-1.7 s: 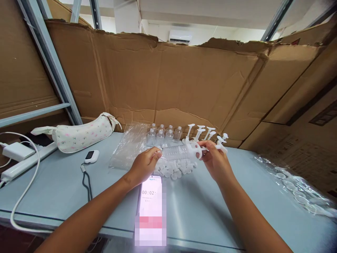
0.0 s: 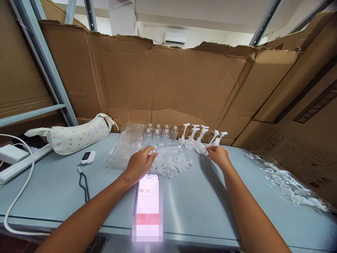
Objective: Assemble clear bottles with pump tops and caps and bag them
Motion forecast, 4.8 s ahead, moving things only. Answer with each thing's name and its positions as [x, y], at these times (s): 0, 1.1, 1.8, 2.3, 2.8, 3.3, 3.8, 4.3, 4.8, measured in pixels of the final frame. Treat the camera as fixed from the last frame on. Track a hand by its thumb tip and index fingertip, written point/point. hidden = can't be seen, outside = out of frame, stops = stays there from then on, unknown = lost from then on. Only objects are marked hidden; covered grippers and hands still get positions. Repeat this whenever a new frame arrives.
clear ribbed plastic bottle: [168, 151] [174, 169] [171, 164] [172, 165] [172, 165] [172, 161] [172, 166] [171, 163] [168, 165]
left hand: [155, 153]/[157, 154] [161, 166]/[158, 161] [162, 168]/[157, 165] [160, 160]/[155, 167] [161, 164]/[160, 160] [160, 161]/[155, 171] [162, 165]/[157, 166] [162, 164]/[163, 158] [160, 159]/[158, 168]
right hand: [206, 147]/[205, 150] [174, 163]/[170, 172] [174, 164]/[168, 160] [169, 172]/[167, 158] [170, 168]/[168, 159] [174, 164]/[167, 159] [169, 171]/[168, 159] stops

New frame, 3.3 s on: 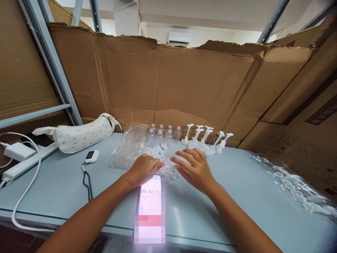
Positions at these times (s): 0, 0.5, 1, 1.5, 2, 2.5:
clear ribbed plastic bottle: [175, 162] [176, 167] [174, 164] [171, 165] [177, 159] [182, 158]
left hand: [163, 162]/[158, 171] [165, 166]/[160, 166] [165, 165]/[166, 159] [163, 159]/[161, 169] [164, 163]/[159, 171] [177, 222]/[174, 203]
right hand: [177, 165]/[171, 159] [172, 172]/[171, 160] [173, 170]/[173, 157] [173, 172]/[172, 159] [176, 163]/[176, 151] [176, 162]/[179, 151]

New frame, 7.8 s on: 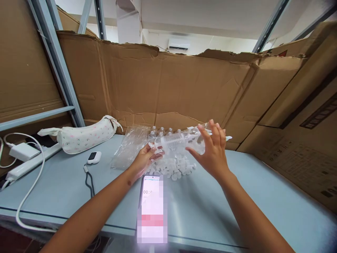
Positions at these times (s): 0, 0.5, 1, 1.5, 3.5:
clear ribbed plastic bottle: [171, 145] [170, 141] [167, 143] [166, 141] hidden
clear plastic bag: [182, 143] [179, 136] [185, 134] [200, 131] [185, 171]
left hand: [157, 147]/[158, 146] [155, 149]/[155, 147] [153, 149]/[152, 147] [151, 147]/[151, 145] [163, 165]/[171, 152]
right hand: [189, 145]/[198, 126] [197, 141]/[195, 143] [208, 136]/[205, 137] [228, 132]/[223, 134] unknown

